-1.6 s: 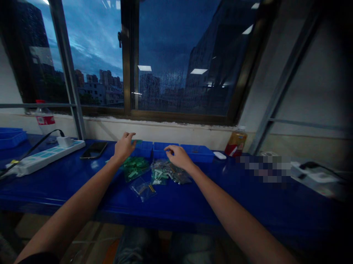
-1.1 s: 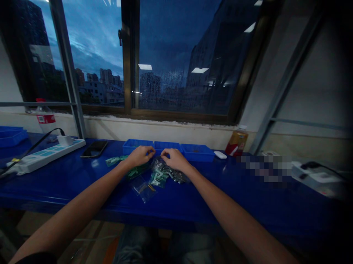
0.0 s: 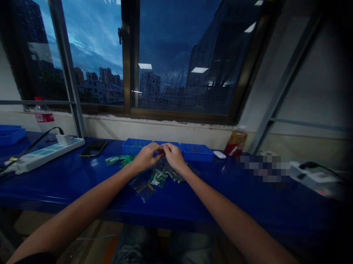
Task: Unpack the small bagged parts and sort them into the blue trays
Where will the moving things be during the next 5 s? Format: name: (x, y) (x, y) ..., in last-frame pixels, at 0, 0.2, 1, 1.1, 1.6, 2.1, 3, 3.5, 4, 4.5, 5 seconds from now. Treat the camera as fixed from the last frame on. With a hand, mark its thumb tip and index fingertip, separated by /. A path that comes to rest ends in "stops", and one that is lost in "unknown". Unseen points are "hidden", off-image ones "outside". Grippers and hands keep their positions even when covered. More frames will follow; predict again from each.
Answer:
left hand: (162, 155)/(165, 151) (164, 153)/(166, 150) (159, 150)/(160, 148) (160, 153)/(162, 149) (155, 143)/(156, 148) (161, 152)/(164, 151) (154, 161)/(158, 160) (152, 161)/(151, 159) (148, 159)/(147, 159) (150, 162)/(152, 161) (151, 160)/(151, 159)
right hand: (164, 144)/(160, 148) (167, 145)/(166, 141) (164, 142)/(160, 152) (164, 143)/(161, 152) (160, 150)/(154, 146) (168, 142)/(164, 145) (164, 156)/(162, 156) (161, 163)/(157, 162) (162, 163)/(157, 162) (160, 163)/(157, 163) (159, 162)/(157, 161)

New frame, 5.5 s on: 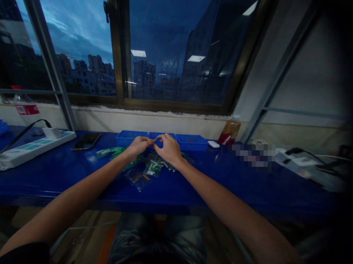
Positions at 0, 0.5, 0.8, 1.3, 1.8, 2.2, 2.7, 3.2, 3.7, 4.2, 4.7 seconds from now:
small bagged metal part: (154, 141) (154, 143) (154, 142) (154, 141) (153, 141) (153, 139) (154, 140) (154, 140) (153, 141) (172, 138) hidden
left hand: (154, 141)/(154, 144) (154, 140)/(157, 146) (155, 140)/(158, 145) (156, 137)/(156, 144) (156, 138)/(157, 143) (158, 141)/(153, 144) (155, 139)/(157, 143) (155, 139)/(157, 143) (158, 142)/(151, 145) (149, 151)/(142, 151) (152, 139)/(151, 141)
right hand: (155, 143)/(157, 139) (156, 143)/(156, 139) (155, 144)/(155, 140) (155, 144)/(154, 139) (155, 144)/(154, 139) (155, 144)/(153, 139) (155, 143)/(154, 138) (155, 144)/(153, 138) (153, 146)/(152, 140) (167, 139)/(171, 139) (153, 143)/(154, 138)

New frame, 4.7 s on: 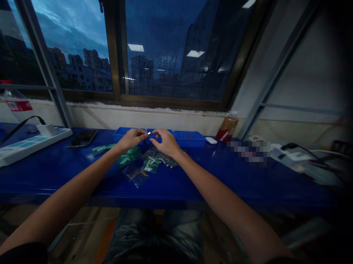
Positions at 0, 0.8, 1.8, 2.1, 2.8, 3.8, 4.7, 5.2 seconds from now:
right hand: (151, 140)/(152, 134) (152, 142)/(150, 135) (157, 139)/(153, 138) (157, 139)/(152, 138) (156, 138)/(154, 138) (153, 137)/(153, 137) (156, 131)/(156, 135) (154, 133)/(155, 135)

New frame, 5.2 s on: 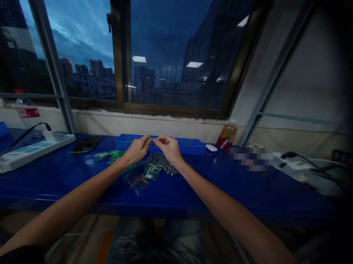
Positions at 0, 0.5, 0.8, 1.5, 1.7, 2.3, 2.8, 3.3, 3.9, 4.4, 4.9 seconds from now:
clear bag of green and white parts: (152, 172) (152, 172) (152, 172) (152, 172) (152, 172) (152, 172) (152, 172) (153, 171) (151, 143) (153, 141) (157, 139)
small bagged metal part: (153, 138) (153, 139) (152, 143) (150, 143) (150, 143) (155, 141) (153, 142) (171, 139) hidden hidden hidden
left hand: (152, 141)/(151, 146) (151, 140)/(149, 147) (149, 140)/(147, 150) (147, 141)/(146, 149) (147, 142)/(145, 149) (154, 147)/(155, 142) (152, 144)/(151, 149) (151, 171)/(156, 158) (148, 145)/(149, 144) (149, 136)/(153, 145) (154, 144)/(157, 140)
right hand: (155, 140)/(156, 142) (153, 141)/(156, 141) (153, 146)/(151, 142) (152, 146)/(151, 143) (152, 146)/(150, 144) (158, 139)/(158, 145) (155, 145)/(153, 141) (169, 139)/(170, 142) (158, 136)/(155, 148) (157, 144)/(153, 141) (159, 136)/(156, 143)

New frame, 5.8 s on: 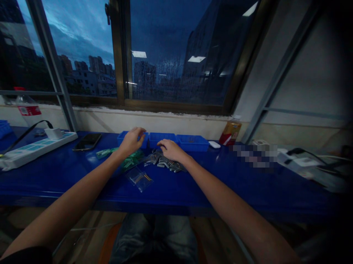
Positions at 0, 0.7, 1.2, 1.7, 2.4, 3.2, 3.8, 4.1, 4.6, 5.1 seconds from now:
clear bag of green and white parts: (138, 132) (130, 137) stops
left hand: (144, 137)/(146, 133) (147, 150)/(149, 149) (154, 143)/(156, 141) (154, 141)/(153, 146) (154, 139)/(152, 146) (154, 142)/(151, 151) (155, 144)/(157, 141) (155, 144)/(156, 145) (154, 141)/(153, 146) (155, 141)/(156, 140)
right hand: (162, 147)/(156, 147) (161, 151)/(156, 153) (157, 143)/(157, 146) (156, 144)/(156, 142) (157, 141)/(155, 142) (155, 145)/(154, 147) (162, 137)/(161, 141) (159, 141)/(158, 145) stops

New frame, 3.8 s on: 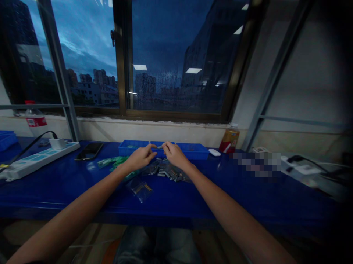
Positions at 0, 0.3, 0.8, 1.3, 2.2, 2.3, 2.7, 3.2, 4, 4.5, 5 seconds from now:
small bagged metal part: (159, 147) (157, 150) (156, 150) (157, 148) (178, 145) (177, 146) hidden hidden hidden hidden hidden
small bagged metal part: hidden hidden hidden hidden hidden hidden hidden (155, 152) (155, 150) (157, 150) (167, 144)
left hand: (156, 153)/(157, 150) (156, 153)/(156, 153) (154, 150)/(153, 155) (155, 150)/(156, 149) (153, 160)/(156, 161) (153, 162)/(156, 162) (153, 163)/(152, 162) (151, 152)/(152, 155) (153, 149)/(153, 152) (155, 152)/(155, 150) (155, 159)/(155, 159)
right hand: (162, 146)/(161, 150) (159, 149)/(159, 154) (158, 150)/(158, 153) (158, 149)/(158, 155) (175, 145)/(176, 146) (175, 146)/(176, 146) (174, 146)/(175, 147) (159, 156)/(156, 150) (157, 154)/(155, 149) (159, 147)/(160, 153) (168, 146)/(168, 146)

